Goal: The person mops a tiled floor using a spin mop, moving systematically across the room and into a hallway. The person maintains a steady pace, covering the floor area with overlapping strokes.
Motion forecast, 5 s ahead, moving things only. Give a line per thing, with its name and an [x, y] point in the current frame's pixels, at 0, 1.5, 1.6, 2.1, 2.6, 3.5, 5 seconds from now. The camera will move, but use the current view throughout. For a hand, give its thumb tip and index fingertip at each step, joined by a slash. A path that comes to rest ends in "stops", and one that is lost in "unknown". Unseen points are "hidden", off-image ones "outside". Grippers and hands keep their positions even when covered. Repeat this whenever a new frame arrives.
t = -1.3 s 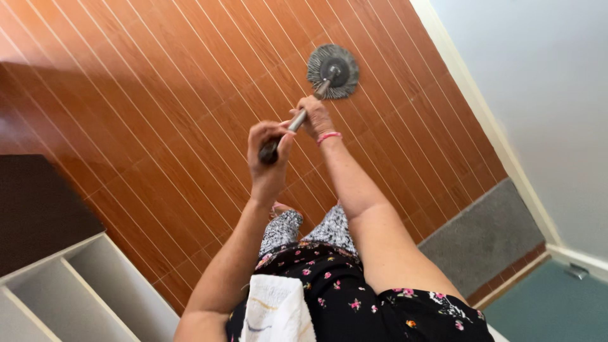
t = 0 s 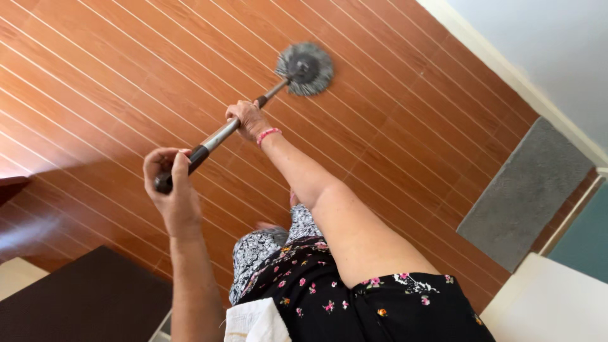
spin mop with round grey head and metal handle: [261, 101] [177, 133] [165, 130] [198, 156] [269, 157] [7, 111] [228, 45]
left hand: [180, 154]/[173, 151] [24, 172]/[9, 165] [25, 179]/outside [136, 170]/[114, 150] [234, 165]/[231, 163] outside [127, 32]/[116, 21]
right hand: [228, 119]/[229, 119] [153, 134]/[153, 136] [145, 135]/[143, 136] [207, 148]/[201, 143] [274, 148]/[276, 147] [35, 143]/[29, 144] [214, 59]/[213, 63]

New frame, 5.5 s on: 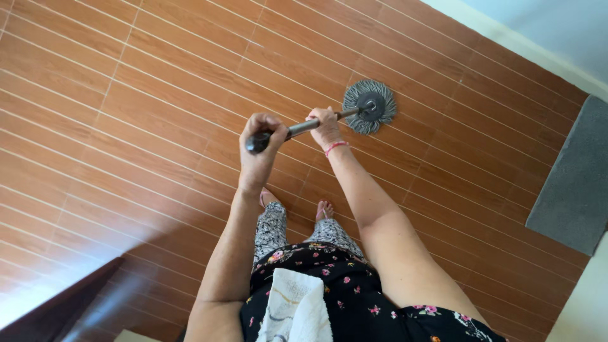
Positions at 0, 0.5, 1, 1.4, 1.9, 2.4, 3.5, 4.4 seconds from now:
spin mop with round grey head and metal handle: [337, 116] [225, 85] [195, 80] [291, 55] [397, 42] outside outside outside
left hand: [283, 129]/[275, 125] [139, 124]/[127, 123] [102, 139]/[73, 135] [212, 75]/[193, 63] [367, 44]/[360, 37] outside outside outside
right hand: [306, 117]/[309, 121] [214, 107]/[216, 111] [183, 114]/[183, 114] [264, 81]/[265, 83] [363, 61]/[369, 63] [288, 30]/[293, 34] outside outside

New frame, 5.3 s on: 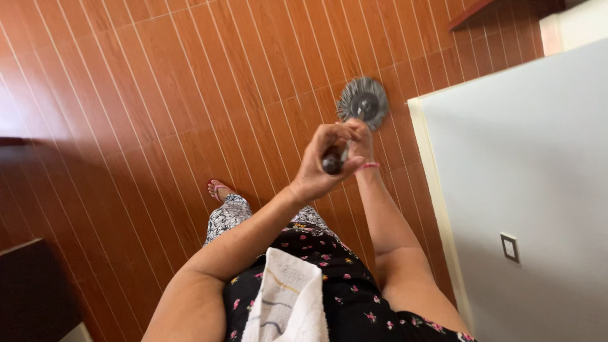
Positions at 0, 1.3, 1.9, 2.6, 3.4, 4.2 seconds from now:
spin mop with round grey head and metal handle: [356, 122] outside [51, 57] outside outside outside
left hand: [361, 160]/[350, 137] outside outside outside outside outside
right hand: [339, 128]/[344, 136] [49, 139]/[54, 132] [78, 100]/[74, 102] [240, 8]/[241, 9] outside outside

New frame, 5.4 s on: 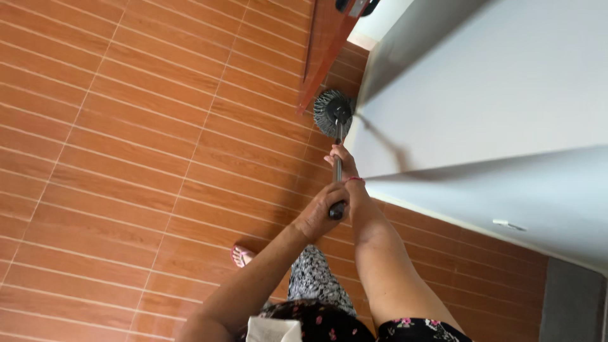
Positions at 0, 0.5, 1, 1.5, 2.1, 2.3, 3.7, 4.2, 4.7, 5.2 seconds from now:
spin mop with round grey head and metal handle: [338, 142] [366, 77] [358, 66] [329, 131] [214, 196] [190, 209] [168, 293] outside outside outside
left hand: [349, 209]/[348, 201] [382, 123]/[382, 114] [373, 114]/[371, 107] [341, 195]/[341, 188] [214, 258]/[208, 258] [192, 269]/[189, 273] outside outside outside outside
right hand: [325, 155]/[331, 153] [345, 101]/[349, 94] [340, 97]/[345, 94] [320, 154]/[326, 150] [220, 196]/[228, 191] [201, 208]/[207, 202] [178, 271]/[182, 263] outside outside outside

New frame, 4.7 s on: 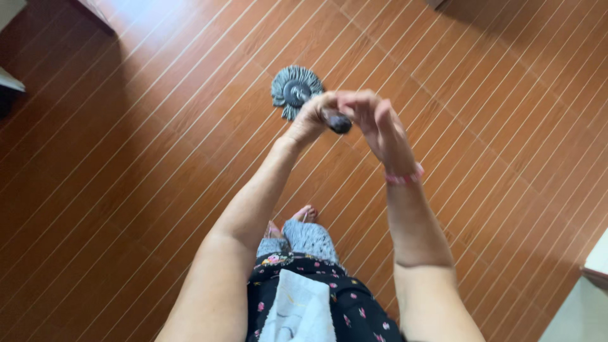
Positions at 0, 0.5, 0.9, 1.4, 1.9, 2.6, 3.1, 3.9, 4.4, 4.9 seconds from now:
spin mop with round grey head and metal handle: [313, 106] [354, 120] [332, 96] [278, 37] [344, 60] [392, 70] [388, 71] [377, 11] [343, 17] outside
left hand: [344, 115]/[347, 105] [378, 159]/[376, 155] [361, 140]/[359, 135] [311, 71]/[313, 70] [364, 110]/[368, 107] [392, 130]/[398, 124] [399, 144]/[396, 138] [386, 75]/[385, 71] [364, 86]/[356, 81] [349, 40]/[345, 37]
right hand: [385, 114]/[349, 107] [415, 178]/[423, 167] [393, 154]/[398, 138] [331, 72]/[332, 61] [367, 108]/[380, 95] [393, 123]/[400, 122] [404, 136]/[413, 126] [387, 59]/[394, 49] [362, 75]/[373, 60] [343, 30]/[348, 12]

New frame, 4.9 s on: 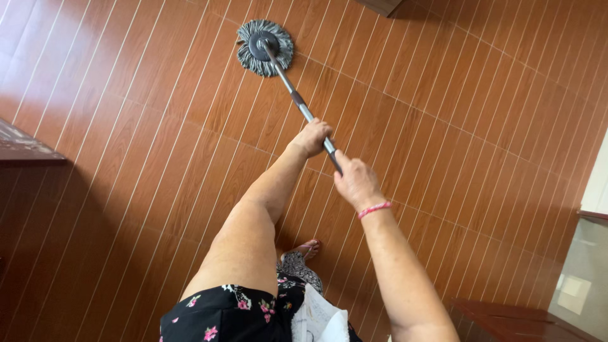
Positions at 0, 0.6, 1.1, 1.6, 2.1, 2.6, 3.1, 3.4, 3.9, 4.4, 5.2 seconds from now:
spin mop with round grey head and metal handle: [297, 99] [259, 137] [340, 137] [418, 202] [438, 180] [452, 135] [457, 54] [456, 40] [478, 128] [494, 197] [526, 85]
left hand: [333, 141]/[327, 139] [314, 152]/[304, 152] [379, 181]/[369, 178] [417, 263]/[416, 259] [429, 233]/[427, 229] [449, 194]/[450, 188] [456, 114]/[456, 111] [457, 100]/[459, 96] [477, 190]/[477, 185] [471, 250]/[470, 249] [501, 145]/[504, 142]
right hand: [337, 172]/[336, 151] [334, 174]/[317, 161] [402, 212]/[395, 190] [436, 298]/[448, 280] [455, 265]/[460, 251] [481, 215]/[487, 198] [504, 115]/[499, 104] [503, 99]/[499, 87] [526, 206]/[529, 190] [508, 279]/[515, 267] [546, 145]/[554, 134]

